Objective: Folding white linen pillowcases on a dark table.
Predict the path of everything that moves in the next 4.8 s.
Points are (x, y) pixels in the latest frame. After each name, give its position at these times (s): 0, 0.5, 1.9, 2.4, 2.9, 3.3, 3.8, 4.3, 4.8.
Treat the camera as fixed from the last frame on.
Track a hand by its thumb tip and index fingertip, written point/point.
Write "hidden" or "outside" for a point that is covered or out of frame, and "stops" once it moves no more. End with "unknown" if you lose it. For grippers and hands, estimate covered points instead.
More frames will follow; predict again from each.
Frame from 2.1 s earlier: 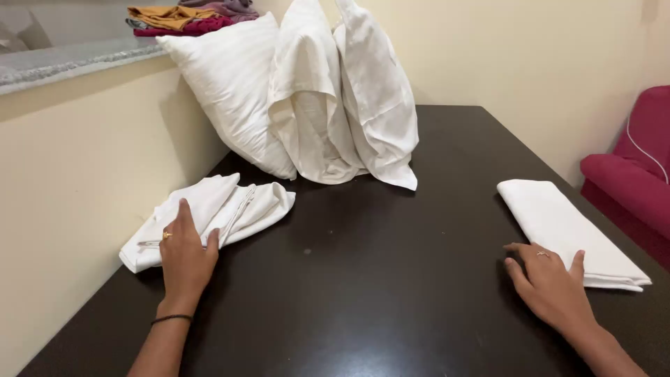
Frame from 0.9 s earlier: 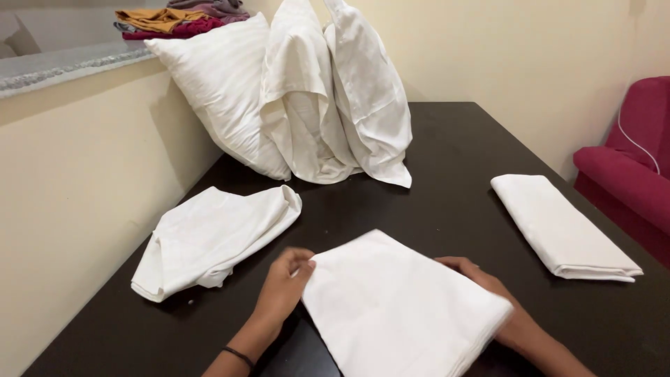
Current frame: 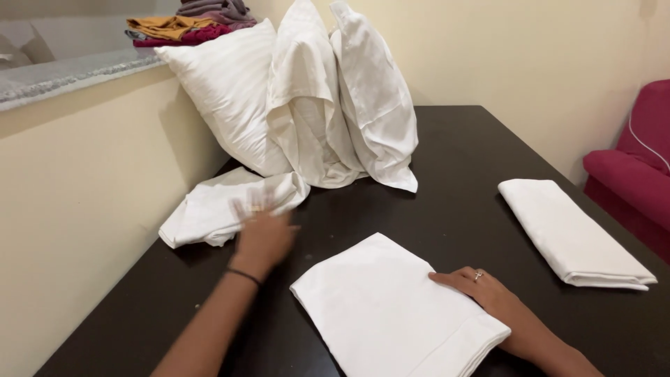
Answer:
white pillowcase with yellow tag: (396, 307) (390, 304) (372, 286) (382, 293) (379, 279) (380, 280) (383, 284) (379, 283) (411, 283)
left hand: (295, 229)/(290, 202) (412, 358)/(420, 335) (375, 337)/(375, 331) (360, 316)/(359, 311) (380, 298)/(358, 315) (379, 311)/(335, 333) (364, 355)/(312, 361) (336, 300)/(321, 312) (248, 268)/(222, 288)
right hand: (446, 318)/(429, 268) (456, 326)/(441, 288) (419, 350)/(414, 320) (397, 356)/(405, 371) (377, 347)/(381, 334) (373, 349)/(371, 334) (402, 363)/(380, 347) (406, 317)/(404, 312) (533, 257)/(527, 256)

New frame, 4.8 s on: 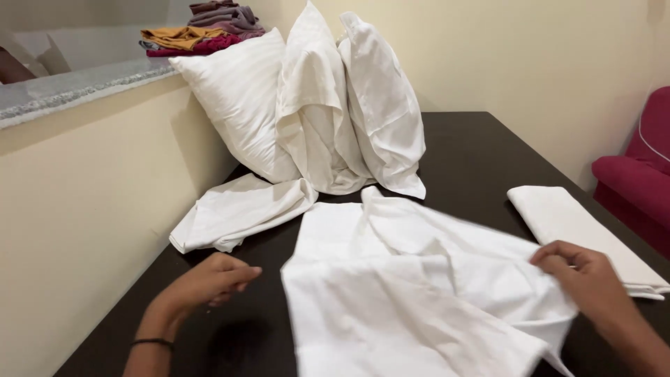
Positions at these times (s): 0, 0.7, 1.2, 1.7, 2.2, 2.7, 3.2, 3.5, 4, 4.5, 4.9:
white pillowcase with yellow tag: (419, 288) (416, 290) (409, 292) (400, 297) (418, 298) (400, 294) (394, 291) (394, 296) (392, 305) (388, 300) (388, 300)
neatly folded white pillowcase: (576, 230) (576, 230) (576, 230) (576, 230) (576, 230) (576, 230) (576, 230) (576, 230) (572, 231) (533, 198) (523, 195)
left hand: (257, 271)/(232, 291) (339, 344)/(312, 351) (320, 287)/(287, 313) (314, 283)/(306, 286) (235, 254)/(227, 262) (136, 245)/(135, 267) (296, 348)/(287, 335) unknown
right hand: (542, 262)/(535, 261) (483, 335)/(495, 339) (487, 279)/(504, 270) (458, 301)/(472, 297) (504, 287)/(520, 289) (583, 280)/(596, 281) (512, 310)/(513, 297) unknown

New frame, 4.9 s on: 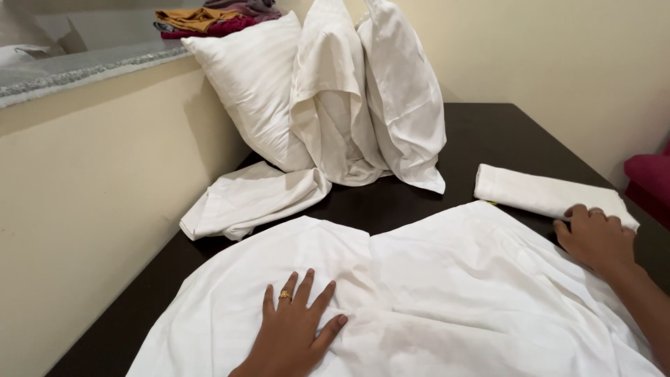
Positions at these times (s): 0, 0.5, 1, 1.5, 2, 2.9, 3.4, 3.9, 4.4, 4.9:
white pillowcase with yellow tag: (403, 302) (403, 302) (403, 302) (396, 303) (419, 305) (428, 295) stops
neatly folded white pillowcase: (553, 196) (531, 172) stops
left hand: (342, 318)/(330, 285) (339, 318)/(329, 283) (340, 316)/(329, 283) (322, 271)/(310, 252) (312, 261)/(303, 238) (369, 275)/(356, 240) (388, 326)/(371, 281) (388, 327)/(370, 284) (386, 329)/(370, 280) (386, 329)/(368, 288)
right hand: (557, 226)/(576, 214) (505, 211)/(511, 189) (481, 203)/(491, 185) (452, 266)/(447, 240) (552, 267)/(567, 242) (509, 268)/(515, 236) (573, 302)/(575, 279) (646, 302)/(641, 301) (613, 304)/(630, 310) (629, 304)/(645, 308)

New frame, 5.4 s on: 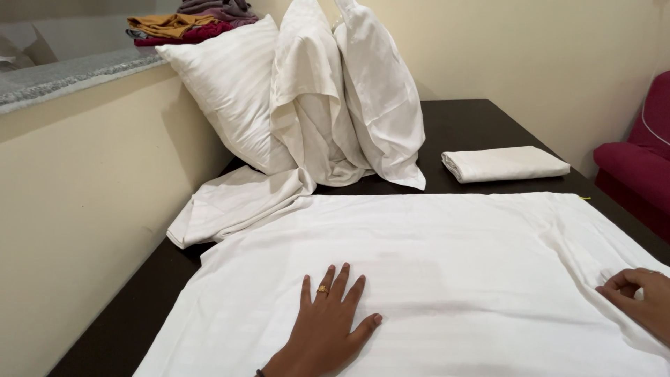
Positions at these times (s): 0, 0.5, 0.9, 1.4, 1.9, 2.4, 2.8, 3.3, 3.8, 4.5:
white pillowcase with yellow tag: (417, 287) (417, 287) (417, 288) (420, 288) (416, 287) (417, 293) (413, 298) (410, 296) (411, 311) (408, 309)
left hand: (379, 318)/(359, 280) (378, 318)/(359, 280) (377, 318)/(358, 279) (357, 311)/(346, 275) (204, 284)/(192, 264) (217, 277)/(206, 279) (318, 287)/(321, 263) (319, 274)/(308, 247) (313, 325)/(294, 288) (333, 257)/(325, 234)
right hand: (595, 293)/(614, 296) (593, 291)/(613, 298) (622, 270)/(631, 268) (612, 277)/(623, 272) (609, 286)/(605, 260) (509, 277)/(517, 258) (511, 279)/(522, 257) (511, 279)/(520, 256) (525, 330)/(530, 298) (469, 255)/(471, 236)

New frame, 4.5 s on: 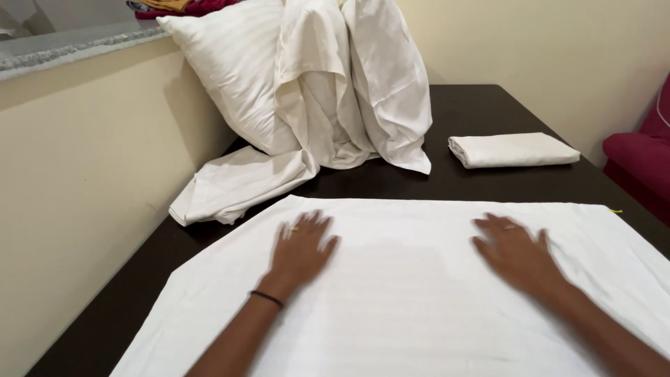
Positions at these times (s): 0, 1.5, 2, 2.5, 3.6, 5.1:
left hand: (334, 240)/(327, 218) (272, 219)/(280, 222) (321, 262)/(299, 244) (257, 216)/(254, 226) (339, 259)/(325, 232) (308, 251)/(300, 236)
right hand: (472, 242)/(475, 223) (519, 238)/(523, 224) (519, 237)/(523, 222) (518, 239)/(523, 224) (434, 268)/(435, 243) (522, 240)/(520, 227)

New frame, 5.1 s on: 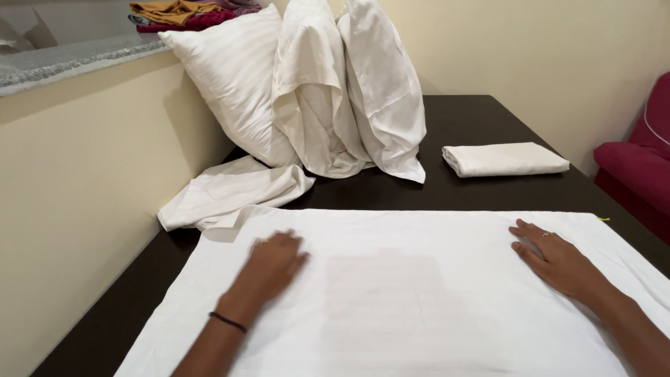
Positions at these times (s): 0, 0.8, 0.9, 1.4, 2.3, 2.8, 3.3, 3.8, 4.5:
white pillowcase with yellow tag: (406, 298) (406, 298) (406, 298) (406, 299) (405, 299) (405, 302) (403, 301) (407, 277) (407, 262)
left hand: (306, 259)/(298, 244) (354, 281)/(352, 260) (354, 281)/(353, 260) (354, 282)/(352, 261) (277, 251)/(266, 231) (284, 340)/(269, 301) outside/(219, 355) (267, 291)/(257, 259) (365, 343)/(365, 292)
right hand: (517, 247)/(514, 234) (540, 246)/(530, 228) (567, 245)/(561, 235) (587, 244)/(599, 248) (571, 245)/(582, 245) (583, 297)/(583, 276) (628, 355)/(634, 327) (559, 289)/(573, 270) (466, 329)/(450, 308)

